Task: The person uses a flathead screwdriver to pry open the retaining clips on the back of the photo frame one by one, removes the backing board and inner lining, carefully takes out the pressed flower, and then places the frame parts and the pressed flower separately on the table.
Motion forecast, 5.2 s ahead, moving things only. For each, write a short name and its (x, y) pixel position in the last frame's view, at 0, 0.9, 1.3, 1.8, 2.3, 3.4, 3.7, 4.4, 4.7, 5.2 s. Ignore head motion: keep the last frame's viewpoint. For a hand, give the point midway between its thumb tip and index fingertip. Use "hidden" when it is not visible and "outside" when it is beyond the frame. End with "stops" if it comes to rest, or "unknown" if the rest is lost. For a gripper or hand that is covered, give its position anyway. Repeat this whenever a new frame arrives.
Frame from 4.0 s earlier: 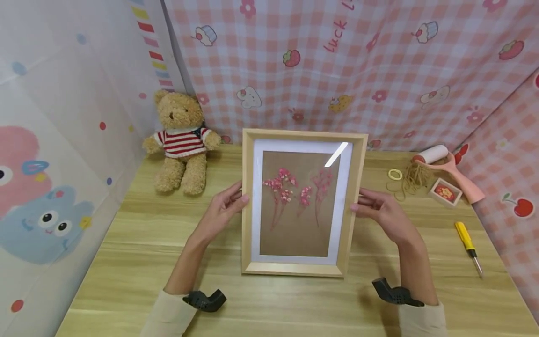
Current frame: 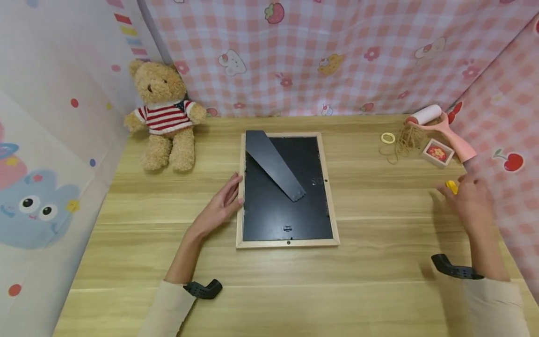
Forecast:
yellow-handled screwdriver: (455, 190) (382, 167) (322, 164) (279, 166) (268, 162) (262, 163) (261, 161) (241, 157) (257, 147) (325, 138)
left hand: (243, 186) (241, 182) (243, 184) (243, 185) (242, 186) (243, 186) (242, 186) (244, 185) (243, 186) (243, 218)
right hand: (437, 184) (377, 162) (323, 164) (279, 169) (268, 166) (260, 167) (258, 166) (242, 166) (258, 152) (315, 136)

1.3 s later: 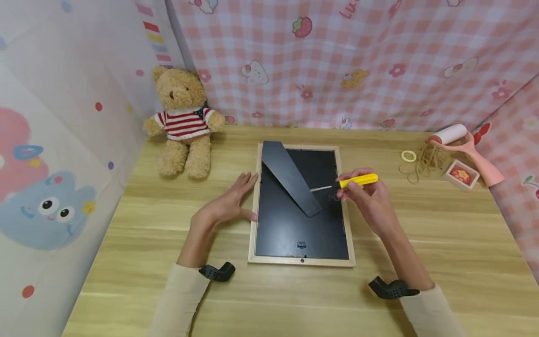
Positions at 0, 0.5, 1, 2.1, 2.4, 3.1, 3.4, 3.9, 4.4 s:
yellow-handled screwdriver: (347, 183) (301, 181) (289, 177) (284, 177) (283, 175) (264, 171) (282, 162) (347, 154) (343, 156)
left hand: (258, 194) (257, 194) (257, 195) (257, 196) (257, 195) (258, 195) (258, 195) (257, 229) (261, 239)
right hand: (343, 180) (296, 181) (285, 177) (277, 178) (274, 176) (259, 176) (277, 163) (334, 148) (329, 153)

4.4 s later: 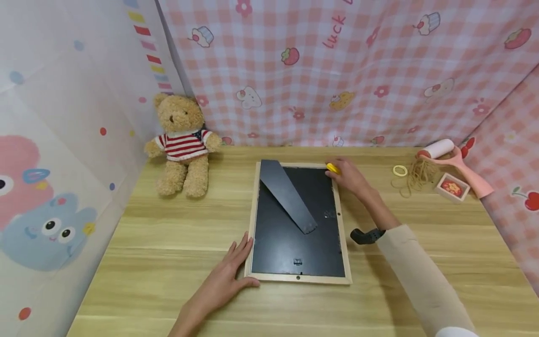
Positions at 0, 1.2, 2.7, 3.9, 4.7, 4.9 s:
wooden photo frame: (297, 219) (302, 213) (308, 212) stops
yellow-handled screwdriver: (334, 169) (379, 213) (295, 205) (273, 207) (270, 201) (265, 199)
left hand: (257, 254) (246, 207) (252, 206) stops
right hand: (323, 168) (365, 212) (297, 196) (272, 204) (268, 200) (262, 199)

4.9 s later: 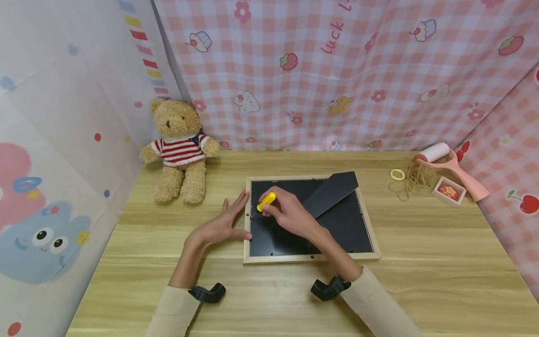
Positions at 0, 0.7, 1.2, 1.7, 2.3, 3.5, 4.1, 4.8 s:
wooden photo frame: (308, 217) (308, 217) (308, 217) (309, 217) (308, 219) (311, 228) stops
yellow-handled screwdriver: (264, 204) (259, 200) (332, 158) (332, 166) (344, 176) (366, 236) (341, 185) (292, 186)
left hand: (252, 211) (251, 211) (250, 211) (255, 235) (243, 226) (266, 199) (267, 206) (266, 205)
right hand: (261, 204) (256, 201) (317, 161) (321, 171) (334, 184) (354, 239) (332, 176) (290, 185)

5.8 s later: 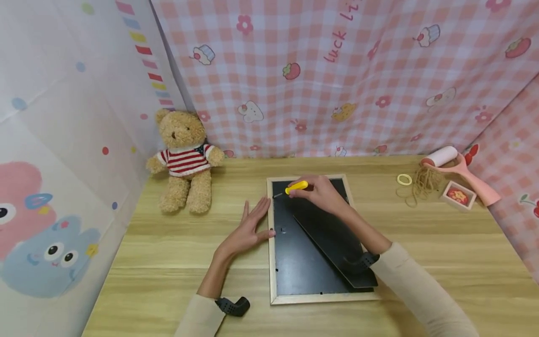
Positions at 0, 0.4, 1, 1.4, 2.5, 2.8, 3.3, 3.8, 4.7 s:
yellow-handled screwdriver: (291, 189) (294, 191) (291, 189) (287, 186) (307, 243) (309, 262) (301, 265) (300, 268) (294, 263)
left hand: (273, 212) (272, 212) (272, 213) (272, 212) (275, 242) (273, 250) stops
right hand: (287, 191) (292, 190) (287, 189) (282, 188) (304, 241) (306, 260) (297, 264) (294, 267) (287, 262)

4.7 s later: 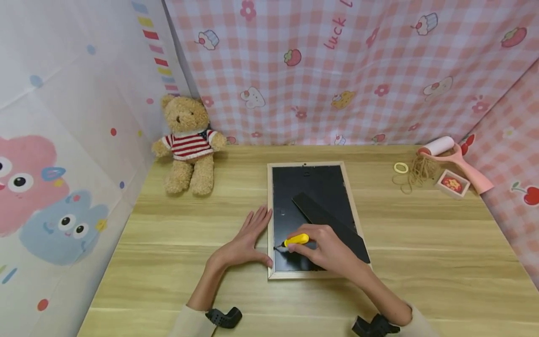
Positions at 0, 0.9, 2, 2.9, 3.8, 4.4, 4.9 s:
wooden photo frame: (313, 218) (313, 218) (310, 214) (318, 203) stops
yellow-handled screwdriver: (291, 242) (300, 216) (369, 174) (393, 221) (306, 195) (288, 193) (282, 192)
left hand: (272, 232) (272, 236) (249, 228) (266, 209) stops
right hand: (285, 242) (291, 210) (359, 179) (379, 222) (303, 193) (286, 191) (278, 192)

